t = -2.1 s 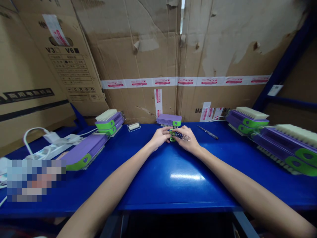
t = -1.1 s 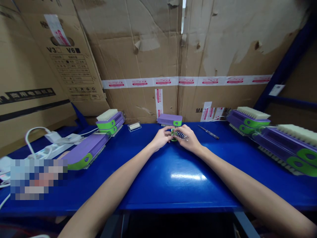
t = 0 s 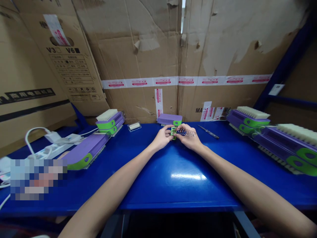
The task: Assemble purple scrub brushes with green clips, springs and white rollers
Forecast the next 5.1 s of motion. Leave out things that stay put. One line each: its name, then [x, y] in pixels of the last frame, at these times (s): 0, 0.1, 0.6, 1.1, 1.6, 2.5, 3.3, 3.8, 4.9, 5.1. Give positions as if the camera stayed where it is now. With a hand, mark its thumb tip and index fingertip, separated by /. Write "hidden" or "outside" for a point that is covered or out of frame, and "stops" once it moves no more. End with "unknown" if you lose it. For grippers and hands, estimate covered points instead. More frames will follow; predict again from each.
metal coil spring: [186, 133] [185, 133] [184, 133] [181, 138] [182, 137] [183, 135] [177, 136] stops

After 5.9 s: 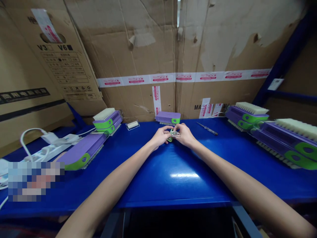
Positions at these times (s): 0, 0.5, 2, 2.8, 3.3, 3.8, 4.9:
green plastic clip: [170, 137] [171, 135] [171, 131] [171, 127] [171, 127] [156, 125] [150, 128]
metal coil spring: [175, 134] [177, 135] [180, 125] [184, 130] [186, 127] hidden [159, 128]
purple scrub brush body: [168, 118] [168, 118] [168, 118] [168, 118] [168, 118] [168, 118] [175, 119]
left hand: [174, 135]/[176, 129] [173, 137]/[175, 128] [175, 138]/[171, 126] [173, 135]/[172, 124] [174, 134]/[169, 123] [158, 126]/[150, 123] [152, 135]/[153, 126]
right hand: [173, 136]/[174, 132] [174, 133]/[177, 133] [172, 133]/[173, 127] [172, 130]/[173, 127] [171, 129]/[175, 126] [178, 130]/[177, 123] [182, 126]/[181, 120]

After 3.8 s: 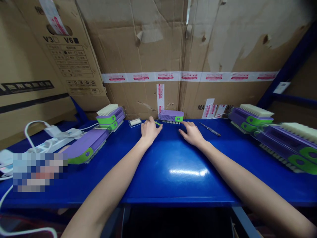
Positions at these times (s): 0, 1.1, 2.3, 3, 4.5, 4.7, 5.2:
green plastic clip: [158, 124] [153, 126] [155, 126] [157, 128] [165, 125] stops
purple scrub brush body: [171, 116] [179, 118] [181, 121] [180, 122] [176, 123] stops
left hand: [161, 125]/[152, 121] [154, 133]/[155, 124] [160, 133]/[157, 124] [162, 135]/[159, 127] [170, 131]/[165, 123] [170, 132]/[165, 125] [171, 136]/[166, 130]

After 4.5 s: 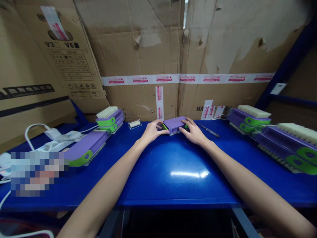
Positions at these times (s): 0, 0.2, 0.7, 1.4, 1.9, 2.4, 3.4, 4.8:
white roller in clear holder: [135, 124] [135, 124] [135, 124] [138, 125] [145, 126] [150, 126] [141, 129] [152, 130]
left hand: [169, 133]/[165, 124] [170, 133]/[164, 127] [170, 138]/[165, 131] [142, 125]/[136, 121] [146, 124]/[144, 127] [156, 126]/[151, 123] [143, 120]/[138, 120] [156, 125]/[155, 119]

